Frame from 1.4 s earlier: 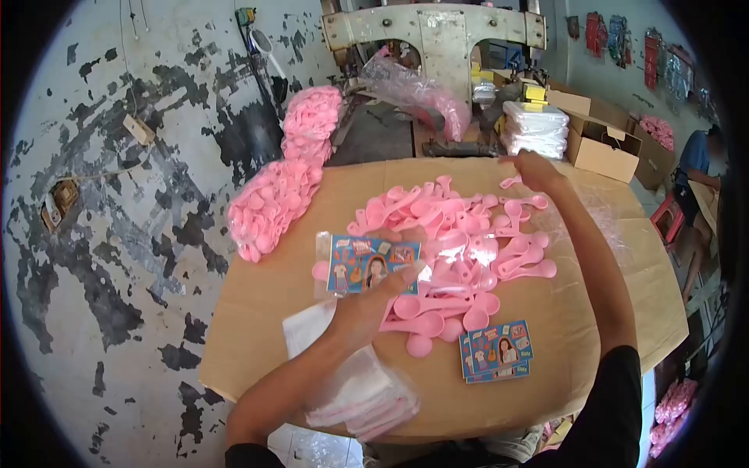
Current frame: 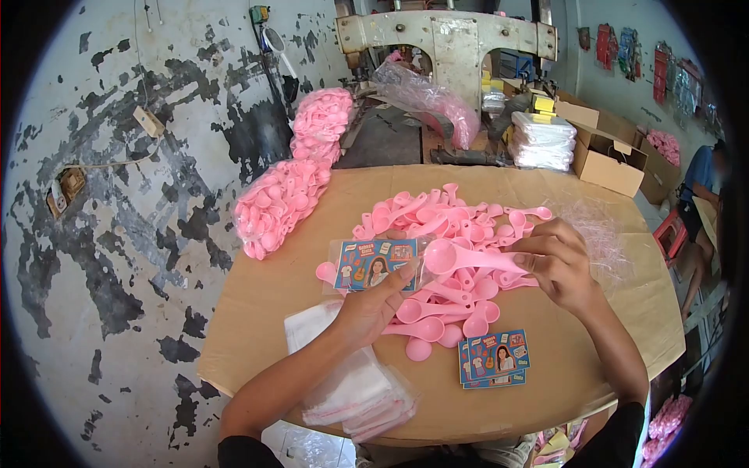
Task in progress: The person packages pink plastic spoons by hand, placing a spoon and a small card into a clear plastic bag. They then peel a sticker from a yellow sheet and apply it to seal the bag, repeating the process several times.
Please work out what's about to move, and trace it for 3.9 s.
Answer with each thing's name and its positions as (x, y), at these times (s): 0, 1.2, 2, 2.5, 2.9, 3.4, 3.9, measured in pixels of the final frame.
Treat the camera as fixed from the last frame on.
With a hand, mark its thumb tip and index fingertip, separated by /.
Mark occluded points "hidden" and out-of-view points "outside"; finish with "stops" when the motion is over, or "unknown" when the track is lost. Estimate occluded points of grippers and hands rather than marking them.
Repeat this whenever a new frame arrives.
clear plastic bag: (415, 264) (391, 267) (452, 306) (447, 326) (442, 328) (445, 333) (441, 336)
blue picture card with yellow back: (377, 266) (366, 268) (443, 333) (438, 356) (432, 356) (432, 364) (430, 364)
pink plastic spoon: (466, 259) (402, 264) (458, 295) (459, 328) (452, 329) (455, 336) (454, 335)
left hand: (405, 267)/(407, 238) (394, 257)/(405, 236) (466, 324)/(483, 295) (435, 290)/(444, 267) (432, 296)/(439, 269) (440, 302)/(449, 271) (437, 301)/(445, 271)
right hand: (519, 266)/(518, 257) (440, 271)/(428, 253) (479, 236)/(476, 225) (466, 265)/(461, 250) (460, 279)/(465, 266) (479, 263)/(482, 253) (458, 284)/(462, 272)

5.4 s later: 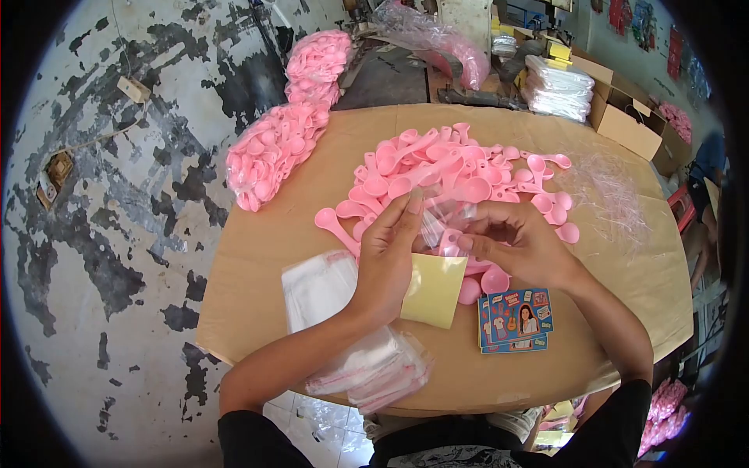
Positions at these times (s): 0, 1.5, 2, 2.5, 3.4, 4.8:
clear plastic bag: (437, 260) (469, 272) (563, 312) hidden hidden hidden
blue picture card with yellow back: (432, 290) (466, 285) (561, 330) hidden hidden hidden
pink plastic spoon: (449, 246) (481, 244) (575, 272) hidden hidden hidden
clear plastic bag: hidden hidden hidden hidden (372, 333) (403, 205)
blue picture card with yellow back: (518, 315) (518, 315) (518, 315) (518, 315) (518, 315) (520, 281)
stack of clear plastic bags: (353, 339) (353, 339) (353, 339) (350, 335) (371, 338) (365, 344)
left hand: (413, 205)/(433, 191) (457, 266)/(444, 251) (358, 266)/(374, 204) (348, 371)/(309, 331) (377, 381)/(359, 342) (443, 222)/(439, 206)
right hand: (462, 249)/(453, 233) (523, 231)/(496, 235) (577, 313)/(556, 261) (395, 348)/(422, 332) (390, 333)/(403, 309) (532, 275)/(524, 270)

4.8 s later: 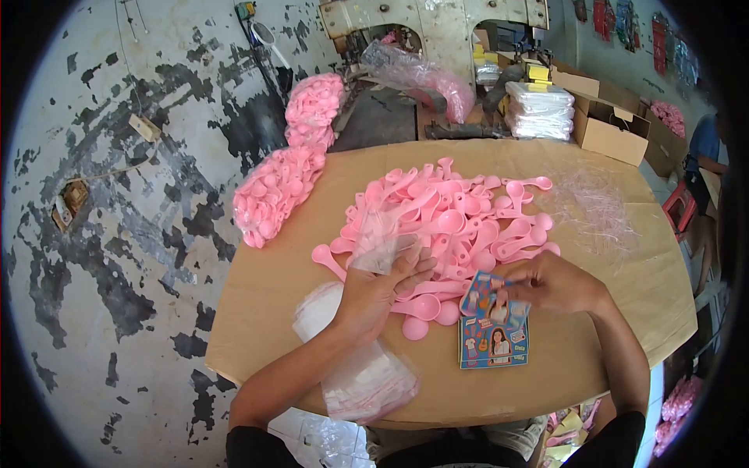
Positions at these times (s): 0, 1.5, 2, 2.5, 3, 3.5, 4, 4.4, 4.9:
clear plastic bag: (379, 240) (413, 301) (368, 250) (380, 253) (482, 262) (435, 307) (438, 326) (430, 338) (424, 305)
blue picture card with yellow back: (494, 301) (384, 294) (336, 247) (348, 251) (468, 274) (441, 347) (438, 349) (428, 359) (424, 335)
pink plastic spoon: hidden hidden (448, 293) (434, 257) (480, 260) (424, 311) (424, 314) (415, 320) (407, 294)
left hand: (412, 253)/(413, 239) (441, 328)/(445, 262) (371, 260)/(360, 208) (388, 261)/(376, 212) (394, 283)/(390, 205) (451, 349)/(474, 311) (414, 283)/(429, 261) (418, 291)/(428, 279) (405, 256)/(420, 234)
right hand: (503, 294)/(497, 291) (435, 297)/(429, 286) (463, 283)/(452, 266) (471, 261)/(461, 258) (523, 214)/(524, 218) (455, 237)/(445, 205) (441, 270)/(438, 258) (444, 277)/(446, 265) (590, 176)/(592, 185)

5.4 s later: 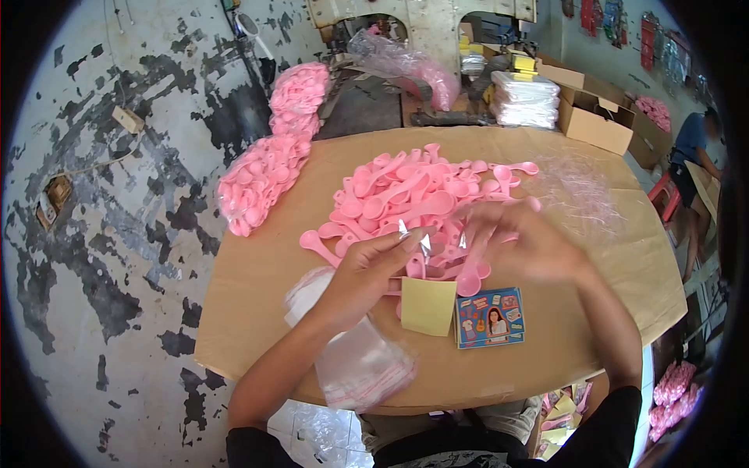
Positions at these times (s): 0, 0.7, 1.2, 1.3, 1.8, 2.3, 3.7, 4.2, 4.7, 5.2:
clear plastic bag: (429, 284) (438, 268) (438, 294) (437, 295) (432, 298) (488, 308) hidden hidden hidden hidden
blue picture card with yellow back: (427, 307) (442, 291) (438, 305) (436, 305) (431, 310) (490, 321) hidden hidden hidden hidden
pink plastic spoon: (415, 269) (420, 252) (449, 260) (448, 261) (438, 265) (462, 272) hidden hidden hidden hidden
clear plastic bag: hidden hidden hidden hidden hidden hidden (388, 277) (337, 209) (334, 227) (380, 244)
blue picture card with yellow back: (490, 317) (490, 317) (490, 317) (490, 317) (490, 317) (490, 317) (490, 317) (480, 296) (445, 244) (445, 262)
left hand: (411, 239)/(430, 232) (414, 242)/(427, 225) (410, 258)/(430, 251) (407, 261)/(428, 256) (422, 273)/(422, 265) (379, 301)/(382, 246) (400, 264)/(426, 252) (387, 216)/(401, 222) (389, 222)/(402, 219) (402, 236)/(422, 233)
right hand: (479, 251)/(466, 232) (448, 242)/(432, 231) (483, 263)/(461, 264) (483, 265)/(461, 266) (484, 268)/(464, 274) (497, 283)/(477, 265) (471, 325)/(466, 304) (504, 291)/(502, 285) (464, 257)/(463, 260) (456, 268)/(446, 266)

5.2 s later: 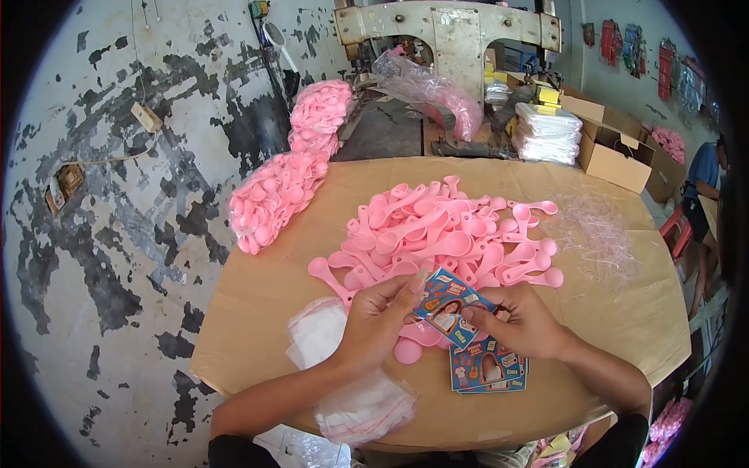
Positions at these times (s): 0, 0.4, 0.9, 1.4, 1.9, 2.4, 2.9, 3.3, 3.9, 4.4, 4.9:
clear plastic bag: (392, 287) (388, 287) (424, 306) (412, 289) (418, 286) (416, 285) (400, 272) (406, 278) (402, 277) (387, 279) (467, 259)
blue picture card with yellow back: (456, 308) (443, 315) (426, 319) (384, 292) (384, 284) (379, 282) (368, 270) (375, 276) (368, 273) (368, 274) (448, 265)
pink plastic spoon: hidden hidden hidden hidden hidden (533, 246) (541, 215) (469, 281) (439, 275) (430, 287) (496, 251)
left hand: (416, 282)/(436, 277) (447, 308)/(453, 299) (432, 305)/(446, 272) (424, 304)/(410, 264) (426, 298)/(411, 257) (420, 294)/(405, 251) (404, 276)/(388, 233) (406, 283)/(390, 239) (411, 279)/(398, 244) (417, 285)/(418, 257) (390, 256)/(384, 221)
right hand: (467, 317)/(458, 313) (468, 322)/(456, 314) (457, 325)/(443, 313) (528, 238)/(524, 222) (533, 256)/(534, 241) (540, 261)/(534, 252) (560, 207)/(550, 205) (506, 272)/(491, 266) (577, 227)/(567, 228) (455, 297)/(457, 283) (529, 224)/(547, 236)

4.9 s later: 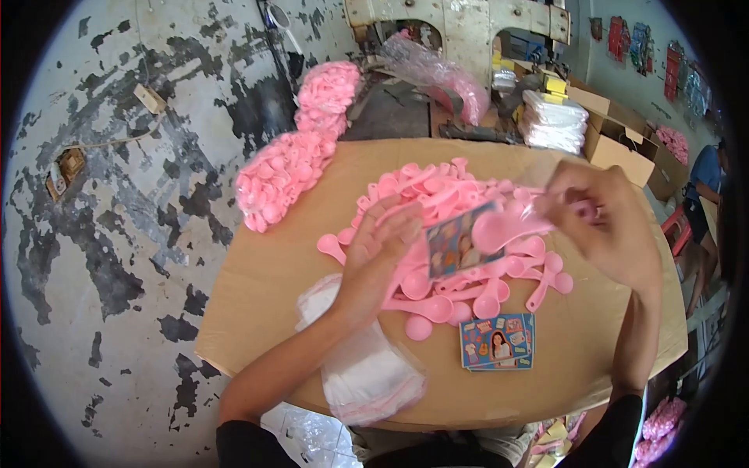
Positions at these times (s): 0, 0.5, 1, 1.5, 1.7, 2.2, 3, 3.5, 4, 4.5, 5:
clear plastic bag: (486, 232) (450, 277) (455, 307) (450, 316) (452, 320) (438, 276) (447, 289) (448, 292) (446, 303) (451, 301) hidden
blue picture card with yellow back: (463, 240) (447, 319) (447, 334) (441, 339) (444, 344) (438, 311) (441, 317) (447, 301) (443, 311) (449, 311) hidden
pink plastic spoon: (513, 225) (463, 277) (468, 302) (465, 308) (468, 313) (448, 271) (457, 276) (463, 261) (464, 274) (466, 275) hidden
left hand: (407, 229)/(399, 196) (476, 305)/(488, 274) (436, 264)/(454, 258) (445, 277)/(452, 248) (446, 286)/(456, 259) (428, 245)/(439, 240) (434, 255)/(451, 243) (437, 259)/(451, 244) (429, 278)/(447, 277) (440, 303)/(426, 283) (343, 400)/(350, 383)
right hand: (545, 200)/(561, 212) (499, 201)/(498, 182) (482, 239)/(475, 225) (470, 264)/(471, 247) (470, 265)/(482, 254) (608, 195)/(595, 182) (466, 278)/(454, 266) (481, 264)/(464, 248) (496, 286)/(476, 289) (478, 299)/(456, 272) (523, 368)/(523, 351)

